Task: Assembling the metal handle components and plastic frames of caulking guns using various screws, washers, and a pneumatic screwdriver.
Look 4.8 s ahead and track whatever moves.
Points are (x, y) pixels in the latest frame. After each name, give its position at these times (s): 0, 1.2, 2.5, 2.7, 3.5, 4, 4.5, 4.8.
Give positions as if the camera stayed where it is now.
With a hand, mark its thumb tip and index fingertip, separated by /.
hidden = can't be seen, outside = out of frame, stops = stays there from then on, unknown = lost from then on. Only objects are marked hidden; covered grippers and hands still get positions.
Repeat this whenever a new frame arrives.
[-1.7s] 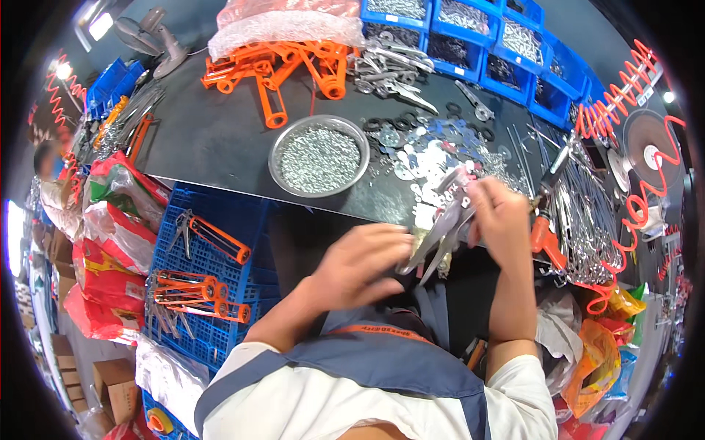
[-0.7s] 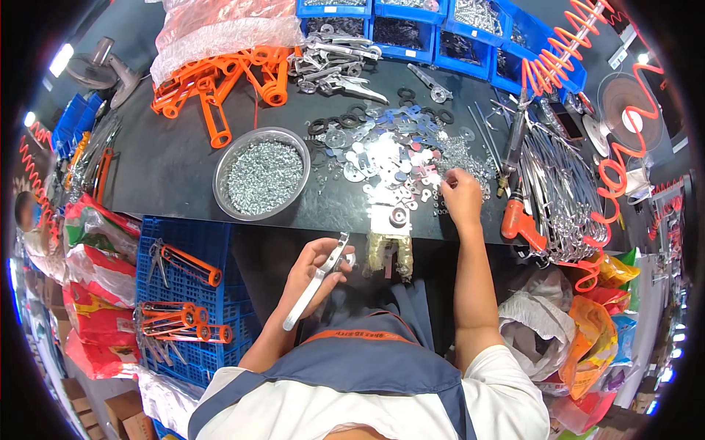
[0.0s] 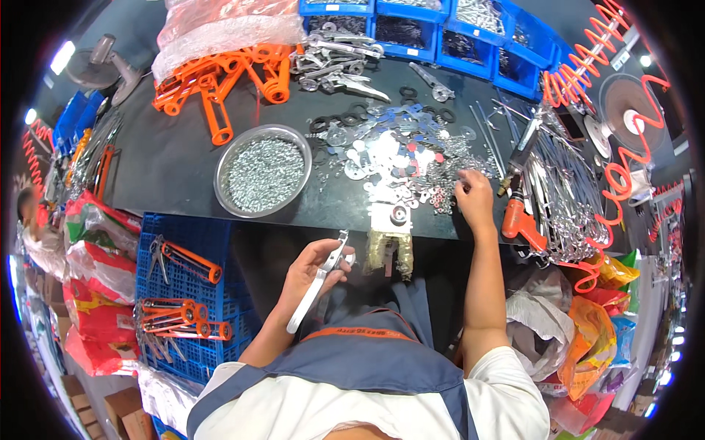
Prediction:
metal caulking gun handle: (324, 272) (362, 263) (335, 270) (349, 268) (365, 268) (327, 254) (347, 270) (348, 260)
hooked metal push rod: hidden hidden hidden hidden hidden (530, 256) (520, 274) (501, 288)
small metal spring: (459, 179) (372, 242) hidden hidden hidden hidden hidden hidden
left hand: (343, 272)/(339, 242) (362, 247)/(360, 230) (333, 251)/(332, 242) (348, 242)/(348, 235) (371, 265)/(370, 238) (322, 241)/(335, 215) (350, 256)/(351, 231) (354, 251)/(346, 220)
right hand: (461, 180)/(462, 173) (375, 238)/(375, 230) (423, 171)/(424, 166) (421, 221)/(420, 214) (378, 265)/(373, 251) (527, 258)/(526, 261) (508, 297)/(502, 303) (503, 288)/(492, 280)

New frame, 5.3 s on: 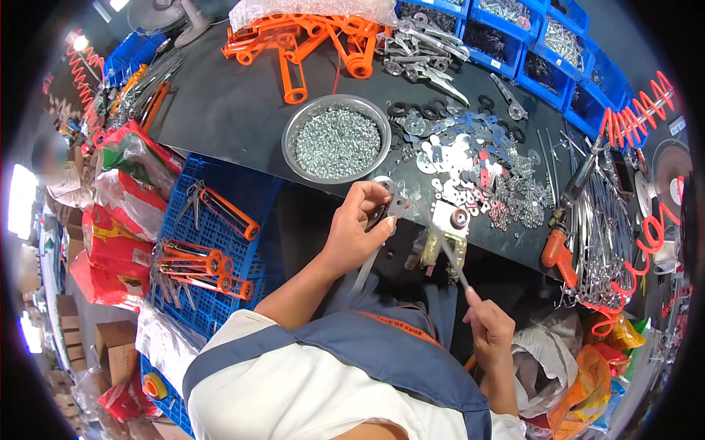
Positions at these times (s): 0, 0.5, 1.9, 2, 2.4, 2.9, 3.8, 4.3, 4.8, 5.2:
metal caulking gun handle: (381, 229) (364, 206) (386, 238) (389, 240) (414, 239) (412, 239) (418, 251) (409, 260) (419, 263) (426, 266)
hooked metal push rod: (462, 277) (429, 265) (443, 297) (447, 298) (467, 301) (470, 302) (474, 312) (465, 320) (463, 319) (459, 319)
small metal plate: hidden hidden (486, 198) (494, 204) (471, 248) (488, 253) hidden hidden hidden hidden
left hand: (389, 223)/(385, 196) (391, 237)/(399, 211) (424, 265)/(433, 250) (430, 265)/(437, 248) (463, 265)/(464, 247) (465, 264)/(465, 250) (467, 285)/(469, 273) (456, 291)/(457, 286) (456, 291)/(452, 287) (455, 294)/(457, 267)
right hand: (473, 314)/(472, 289) (451, 313)/(445, 286) (483, 198)/(484, 195) (492, 207)/(493, 201) (477, 262)/(480, 245) (497, 255)/(498, 244) (486, 276)/(487, 253) (510, 232)/(511, 226) (500, 225)/(502, 208) (472, 257)/(474, 247)

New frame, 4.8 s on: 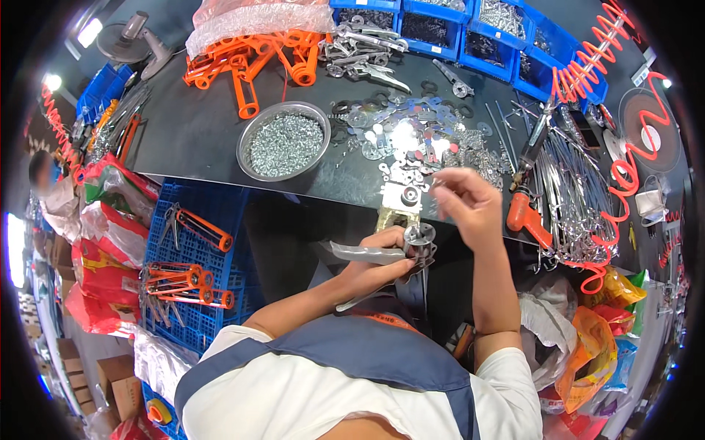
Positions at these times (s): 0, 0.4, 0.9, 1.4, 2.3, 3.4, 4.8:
metal caulking gun handle: (391, 255) (399, 257) (339, 269) (389, 277) (398, 278) (423, 265) (394, 273)
orange caulking gun frame: (243, 91) (243, 91) (243, 91) (243, 91) (243, 91) (244, 91) (415, 168)
left hand: (412, 263)/(408, 261) (413, 268)/(411, 242) (372, 253)/(394, 226) (408, 266)/(406, 235) (390, 253)/(393, 244) (248, 98)/(245, 108) (400, 253)/(403, 203)
right hand: (440, 190)/(440, 175) (420, 227)/(419, 217) (487, 180)/(484, 174) (470, 115)/(466, 111) (411, 248)/(410, 238) (483, 132)/(494, 127) (412, 213)/(404, 210)

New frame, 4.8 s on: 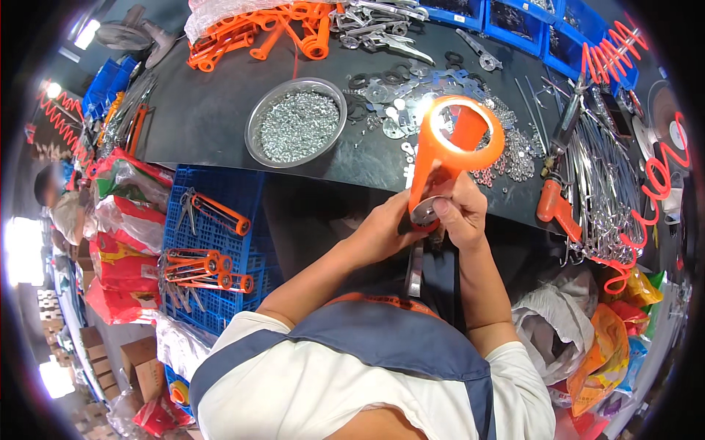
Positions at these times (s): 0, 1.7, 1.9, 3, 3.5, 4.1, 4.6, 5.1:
metal caulking gun handle: (418, 255) (416, 263) stops
orange caulking gun frame: (444, 157) (449, 183) (442, 170) (442, 170) (442, 170) (442, 170) (444, 167) (468, 199)
orange pneumatic screwdriver: (555, 206) (555, 206) (555, 206) (592, 246) (510, 264) (504, 279) (515, 250) (475, 244)
round metal push disc: (426, 210) hidden (429, 224) stops
handful of small screws: hidden hidden hidden (273, 129) (390, 235) (397, 241) hidden hidden
left hand: (424, 241)/(429, 187) (419, 245)/(417, 223) (413, 232)/(408, 202) (268, 110)/(271, 113) (379, 230)/(386, 237) (391, 228)/(398, 249) (422, 248)/(428, 235) (419, 247)/(427, 237)
right hand: (439, 205)/(430, 200) (429, 227)/(438, 218) (444, 223)/(454, 212) (595, 262)/(566, 227) (485, 299)/(468, 266) (473, 311)/(466, 280) (493, 278)/(490, 246) (484, 253)/(461, 233)

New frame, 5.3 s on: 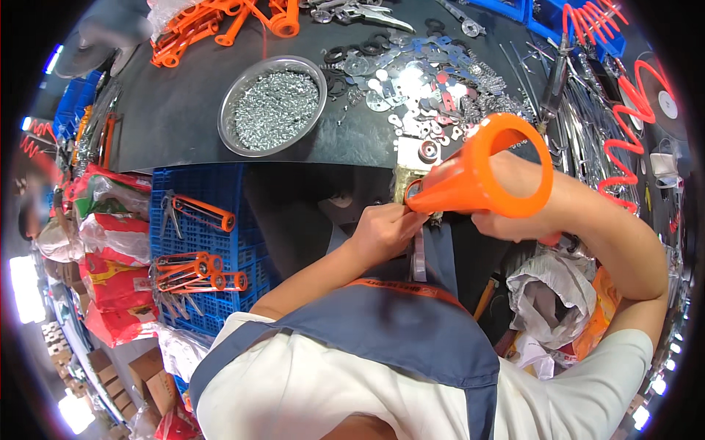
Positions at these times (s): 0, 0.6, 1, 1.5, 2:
metal caulking gun handle: (419, 247) (403, 248) stops
orange caulking gun frame: (476, 181) (464, 154) stops
orange pneumatic screwdriver: (452, 179) (536, 251) (515, 259) (506, 257) (502, 257)
handful of small screws: hidden (363, 230) (375, 236) (378, 233) (382, 230)
left hand: (421, 221)/(425, 213) (359, 209)/(369, 203) (378, 215)/(387, 220) (377, 212)/(383, 216) (377, 213)/(388, 212)
right hand: (479, 209)/(456, 199) (515, 283)/(511, 237) (485, 294)/(478, 258) (476, 292)/(470, 251) (474, 291)/(466, 256)

